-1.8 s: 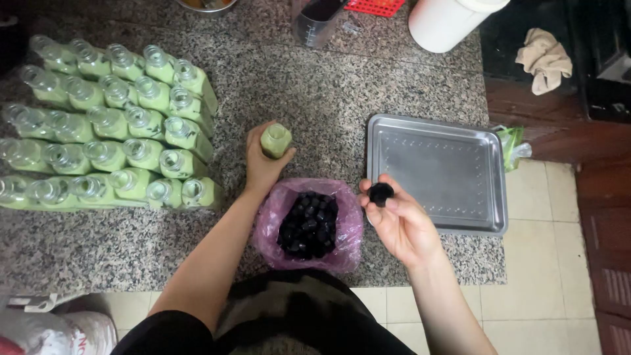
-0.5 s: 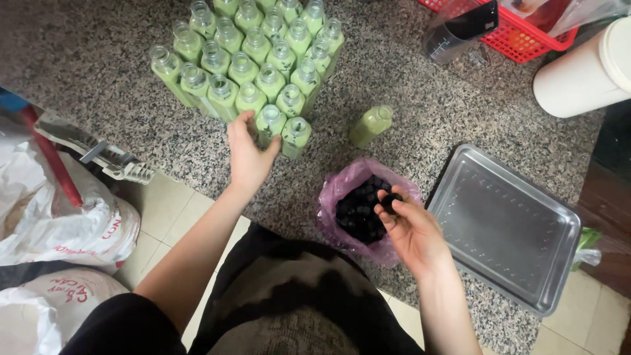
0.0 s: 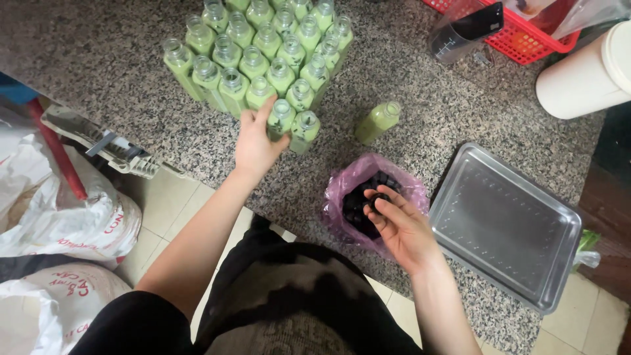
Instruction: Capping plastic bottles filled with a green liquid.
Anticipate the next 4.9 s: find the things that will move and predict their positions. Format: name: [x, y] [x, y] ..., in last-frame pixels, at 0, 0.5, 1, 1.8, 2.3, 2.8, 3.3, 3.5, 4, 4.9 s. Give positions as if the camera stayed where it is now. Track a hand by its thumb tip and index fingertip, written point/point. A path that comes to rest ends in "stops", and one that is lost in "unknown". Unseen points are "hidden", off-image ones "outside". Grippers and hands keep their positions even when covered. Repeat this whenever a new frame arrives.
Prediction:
black bottle cap: [379, 203] [360, 194] [361, 194] [441, 183] [443, 187] [449, 183] [483, 184] [493, 185] [483, 183] [460, 189]
plastic bottle of green liquid: [280, 118] [279, 133] [285, 143] [404, 187] [410, 188] [411, 184] [414, 181] [413, 182] [415, 185] [408, 185]
left hand: [288, 137]/[273, 96] [293, 149]/[268, 118] [302, 157]/[283, 127] [395, 214]/[408, 167] [404, 215]/[418, 166] [402, 211]/[419, 161] [404, 210]/[420, 160] [403, 210]/[420, 160] [405, 212]/[421, 163] [404, 213]/[420, 165]
right hand: [383, 204]/[381, 188] [361, 197]/[360, 178] [354, 198]/[357, 177] [432, 209]/[425, 166] [431, 213]/[419, 171] [444, 208]/[428, 165] [488, 176]/[470, 159] [451, 187]/[445, 162] [439, 208]/[438, 171] [438, 200]/[425, 157]

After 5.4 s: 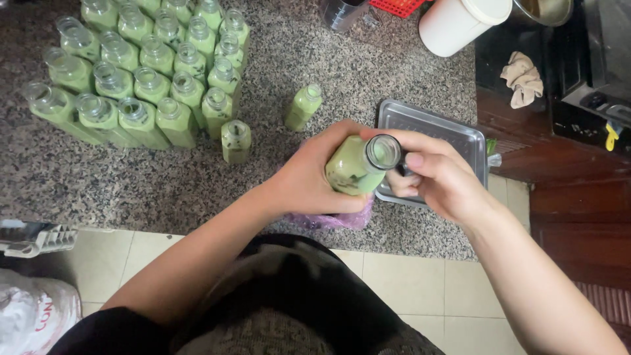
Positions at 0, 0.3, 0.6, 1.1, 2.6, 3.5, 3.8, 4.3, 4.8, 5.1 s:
black bottle cap: [404, 166] [405, 154] [400, 152] [395, 153] [411, 148] [416, 153] [418, 158] [415, 164] [393, 166] [331, 172]
plastic bottle of green liquid: [358, 165] [356, 157] [354, 153] [351, 152] [351, 157] [356, 165] [357, 165] [357, 170] [348, 169] [297, 174]
left hand: [365, 203]/[376, 140] [365, 192]/[370, 132] [361, 184]/[363, 128] [364, 183]/[362, 127] [361, 186]/[361, 132] [362, 193]/[364, 143] [363, 194]/[363, 143] [361, 200]/[362, 149] [356, 197]/[355, 147] [318, 196]/[308, 154]
right hand: [407, 160]/[366, 132] [390, 163]/[364, 121] [386, 165]/[365, 123] [384, 165]/[360, 125] [395, 140]/[378, 126] [384, 178]/[371, 141] [386, 173]/[377, 138] [384, 185]/[368, 147] [365, 177]/[349, 142] [302, 189]/[289, 152]

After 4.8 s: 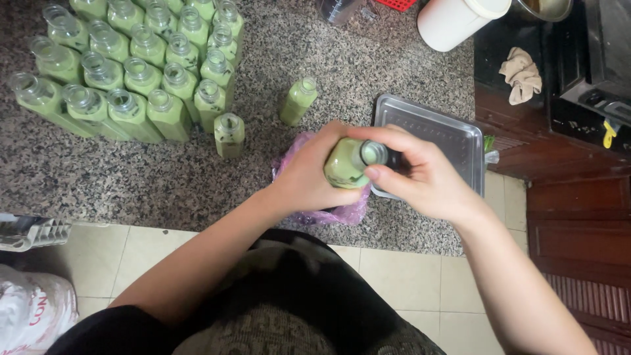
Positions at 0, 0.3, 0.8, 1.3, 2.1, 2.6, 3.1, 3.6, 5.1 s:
black bottle cap: [395, 159] [332, 165] [274, 185] [274, 185] [272, 198] [265, 203] [249, 187] [244, 184] [250, 188]
plastic bottle of green liquid: [350, 163] [299, 167] [252, 187] [253, 186] [253, 185] [251, 190] [245, 170] [244, 169] [243, 176]
left hand: [357, 191]/[357, 140] [320, 189]/[310, 147] [269, 196]/[261, 169] [265, 200]/[261, 171] [246, 184]/[248, 182] [242, 181]/[243, 177] [240, 169]/[245, 159] [234, 171]/[247, 156] [240, 164]/[248, 162]
right hand: [367, 170]/[351, 134] [303, 182]/[290, 145] [252, 201]/[241, 175] [251, 198]/[245, 172] [248, 197]/[256, 172] [249, 196]/[259, 173] [236, 179]/[259, 156] [233, 172]/[257, 153] [255, 166]/[252, 161]

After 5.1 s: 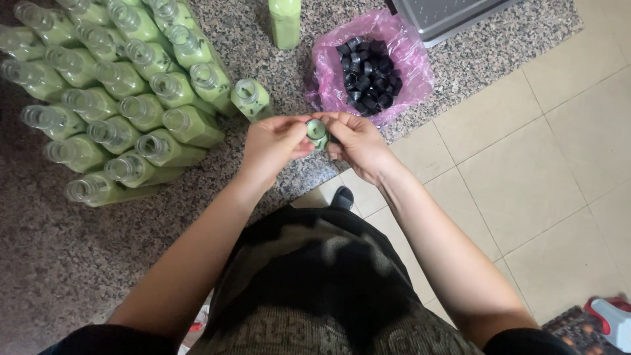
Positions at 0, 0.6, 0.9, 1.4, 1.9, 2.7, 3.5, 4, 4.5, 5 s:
left hand: [305, 125]/[308, 118] [307, 133]/[308, 123] [309, 135]/[308, 120] [313, 138]/[310, 119] [316, 137]/[313, 118] [316, 128]/[309, 117] [307, 132]/[307, 119] [307, 132]/[307, 121] [310, 135]/[308, 118] [312, 134]/[306, 115]
right hand: [322, 118]/[314, 115] [323, 126]/[319, 116] [323, 141]/[321, 118] [314, 136]/[320, 112] [315, 138]/[323, 111] [318, 131]/[315, 109] [331, 125]/[319, 110] [331, 126]/[323, 112] [322, 134]/[319, 108] [311, 137]/[320, 108]

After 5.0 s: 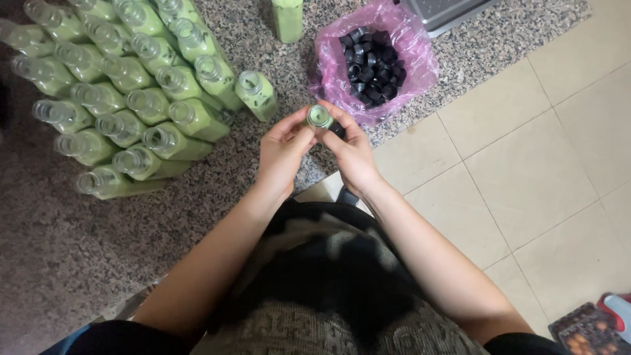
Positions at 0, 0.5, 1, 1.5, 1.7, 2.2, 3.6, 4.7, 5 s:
black bottle cap: [337, 129] [331, 124] [338, 125] [344, 126] [345, 124] [353, 111] [340, 143] [336, 126] [336, 129]
left hand: [314, 128]/[308, 110] [314, 127]/[306, 107] [310, 123]/[305, 108] [311, 115]/[310, 108] [312, 113]/[312, 106] [313, 109]/[317, 100] [321, 140]/[312, 89] [315, 119]/[310, 100] [318, 122]/[307, 103]
right hand: [313, 131]/[321, 102] [314, 126]/[315, 99] [323, 114]/[317, 100] [325, 107]/[323, 103] [324, 106]/[324, 104] [328, 102]/[332, 101] [326, 119]/[328, 132] [316, 124]/[312, 128] [319, 125]/[315, 124]

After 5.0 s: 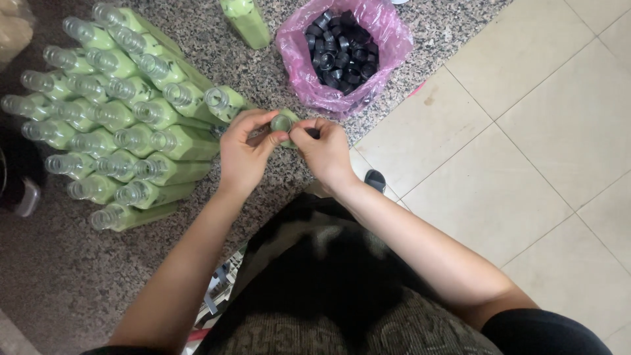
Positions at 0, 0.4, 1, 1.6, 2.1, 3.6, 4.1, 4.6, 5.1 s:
black bottle cap: [312, 133] [317, 140] [314, 150] hidden hidden [324, 135] [326, 131] [324, 128] [320, 140]
plastic bottle of green liquid: [284, 125] [288, 128] [298, 126] [300, 126] [299, 128] [293, 131] [292, 133] [291, 135] [286, 135]
left hand: [288, 131]/[276, 112] [290, 137]/[275, 117] [293, 134]/[281, 117] [293, 133]/[296, 110] [293, 135]/[295, 112] [295, 139]/[293, 112] [291, 142]/[283, 106] [285, 141]/[273, 111] [290, 147]/[275, 125]
right hand: [292, 132]/[290, 131] [293, 132]/[296, 131] [293, 147]/[290, 150] [301, 140]/[295, 154] [302, 141]/[292, 154] [299, 134]/[308, 130] [299, 131]/[300, 124] [298, 131]/[300, 125] [295, 139]/[297, 141]

